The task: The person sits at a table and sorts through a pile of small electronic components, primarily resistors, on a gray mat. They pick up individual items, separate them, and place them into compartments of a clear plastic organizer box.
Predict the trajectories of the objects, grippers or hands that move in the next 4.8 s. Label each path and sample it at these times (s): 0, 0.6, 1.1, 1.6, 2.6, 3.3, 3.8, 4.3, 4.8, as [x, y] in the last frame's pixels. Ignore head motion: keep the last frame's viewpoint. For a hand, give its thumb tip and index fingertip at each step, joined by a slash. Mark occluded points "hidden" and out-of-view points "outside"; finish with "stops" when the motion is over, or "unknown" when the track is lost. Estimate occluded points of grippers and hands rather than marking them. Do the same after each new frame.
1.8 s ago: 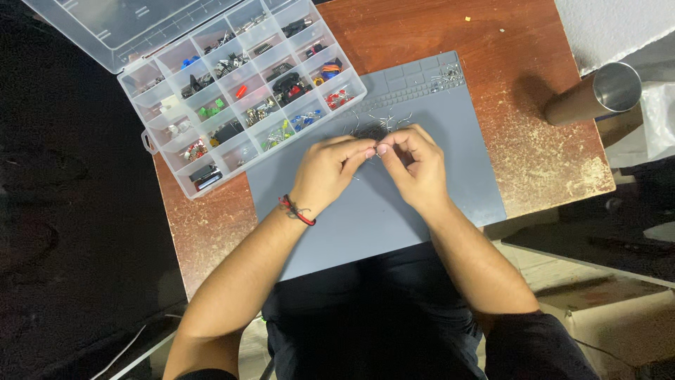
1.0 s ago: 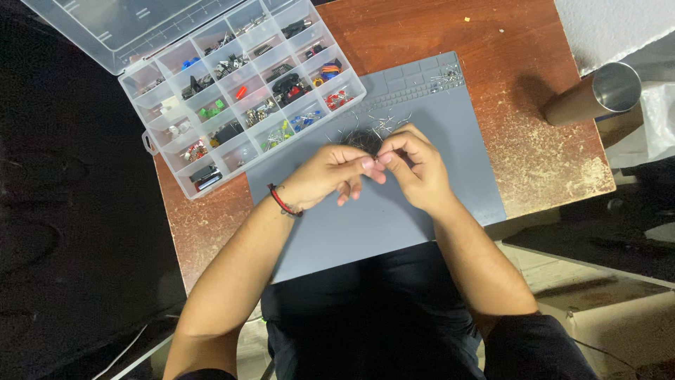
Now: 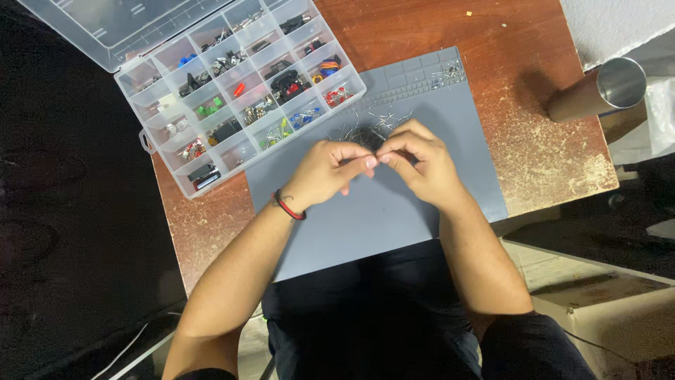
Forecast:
small resistor with wire leads: [377, 157] [371, 140] [381, 147] [377, 149] [374, 161] hidden hidden hidden hidden
left hand: [371, 161]/[377, 163] [368, 137]/[372, 133] [373, 151]/[377, 146] [372, 149]/[378, 144] [372, 166]/[379, 158] [329, 101]/[331, 101] outside/[263, 3] [295, 4]/[297, 3] [360, 156]/[366, 146]
right hand: [379, 155]/[378, 152] [382, 146]/[377, 140] [380, 148]/[385, 143] [374, 156]/[376, 141] [374, 161]/[376, 158] [393, 137]/[408, 108] [405, 134]/[412, 110] [418, 133]/[416, 111] [373, 158]/[374, 129]

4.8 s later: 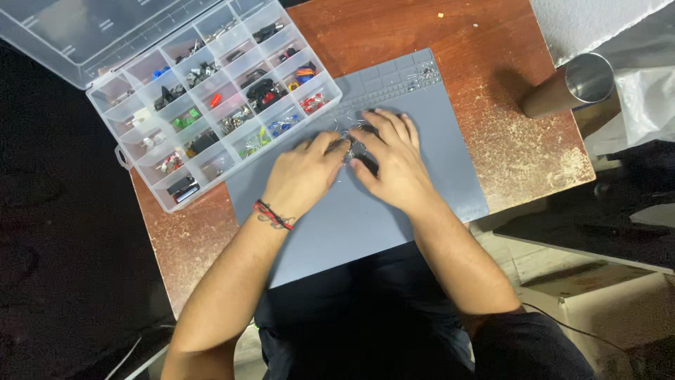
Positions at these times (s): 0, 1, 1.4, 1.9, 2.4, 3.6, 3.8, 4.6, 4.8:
small resistor with wire leads: hidden [351, 151] [354, 151] [346, 144] [325, 128] [332, 133] [332, 132] [328, 128] [323, 131]
left hand: [338, 161]/[345, 151] [345, 153]/[349, 150] [350, 155]/[352, 150] [343, 147]/[346, 145] [327, 133]/[326, 129] [331, 138]/[331, 136] [331, 137]/[331, 136] [327, 133]/[320, 121] [315, 127]/[311, 120]
right hand: [352, 162]/[351, 134] [357, 152]/[355, 148] [359, 149]/[358, 146] [351, 139]/[354, 136] [326, 126]/[325, 121] [331, 134]/[332, 129] [332, 126]/[327, 127] [346, 109]/[344, 106] [330, 135]/[328, 128]

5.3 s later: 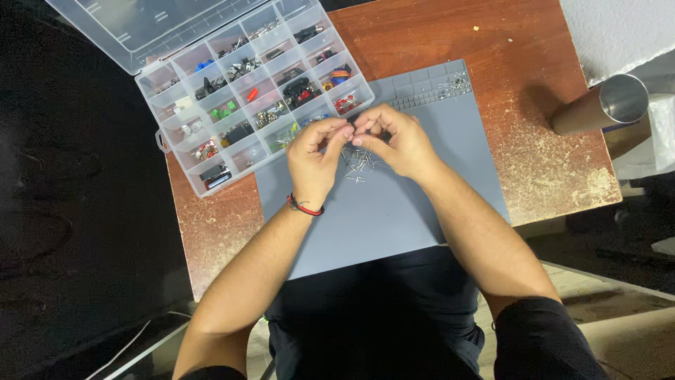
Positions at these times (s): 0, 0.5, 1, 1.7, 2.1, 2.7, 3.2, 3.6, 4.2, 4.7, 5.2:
small resistor with wire leads: hidden hidden hidden hidden hidden hidden hidden hidden [363, 154] [354, 143] [356, 143]
left hand: [347, 126]/[343, 119] [358, 132]/[362, 125] [353, 130]/[356, 126] [358, 130]/[358, 123] [301, 33]/[299, 35] outside [354, 147]/[344, 145] [325, 160]/[341, 136] [357, 156]/[359, 155] [349, 139]/[355, 136] [349, 140]/[354, 134]
right hand: [353, 140]/[357, 125] [358, 139]/[369, 126] [355, 141]/[365, 126] [356, 131]/[371, 127] [391, 101]/[405, 96] [424, 84]/[434, 78] [438, 76]/[443, 71] [424, 82]/[427, 75] [393, 103]/[391, 101] [357, 147]/[356, 139] [358, 144]/[360, 139]

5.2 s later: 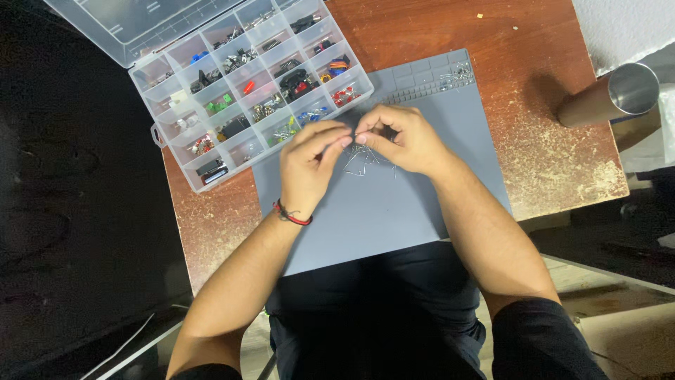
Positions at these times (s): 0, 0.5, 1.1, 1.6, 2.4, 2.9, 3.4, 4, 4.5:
left hand: [347, 134]/[352, 127] [348, 139]/[354, 131] [345, 141]/[348, 141] [344, 136]/[344, 134] [342, 140]/[346, 138] [345, 139]/[350, 137] [351, 138]/[353, 134] [345, 136]/[349, 135] [346, 138]/[347, 137]
right hand: [356, 137]/[358, 133] [356, 133]/[356, 131] [358, 131]/[365, 136] [355, 133]/[356, 132] [350, 133]/[356, 131] [356, 126]/[361, 121] [351, 128]/[365, 121] [353, 124]/[355, 119] [361, 124]/[364, 126]

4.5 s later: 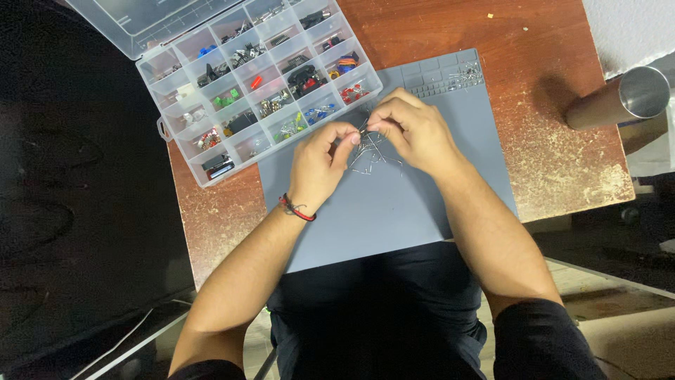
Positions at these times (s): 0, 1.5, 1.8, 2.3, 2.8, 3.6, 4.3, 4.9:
right hand: [370, 121]/[373, 124] [354, 137]/[361, 135] [360, 132]/[364, 128] [356, 132]/[358, 124] [362, 136]/[364, 131] [362, 134]/[362, 133] [369, 131]/[371, 135] [364, 128]/[366, 122]

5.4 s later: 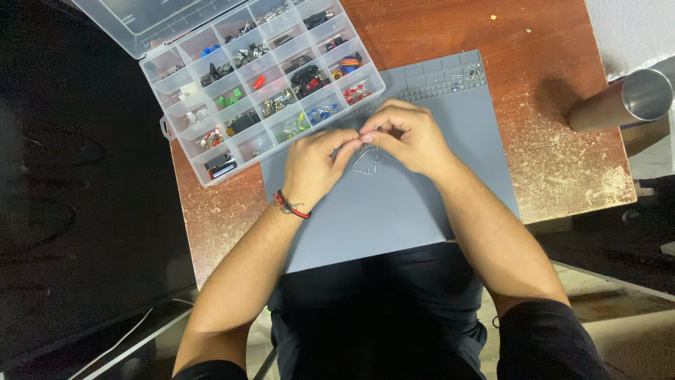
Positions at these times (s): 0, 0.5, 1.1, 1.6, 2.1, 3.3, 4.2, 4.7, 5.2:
small resistor with wire leads: [361, 136] [356, 116] hidden hidden hidden hidden hidden hidden hidden
left hand: [358, 141]/[361, 137] [346, 117]/[348, 118] outside unknown
right hand: [361, 134]/[363, 131] [374, 119]/[377, 102] [403, 95]/[405, 84] [400, 91]/[398, 83] [388, 131]/[372, 121] [375, 130]/[364, 123] [366, 140]/[364, 136] [371, 133]/[371, 130] [371, 130]/[372, 132]

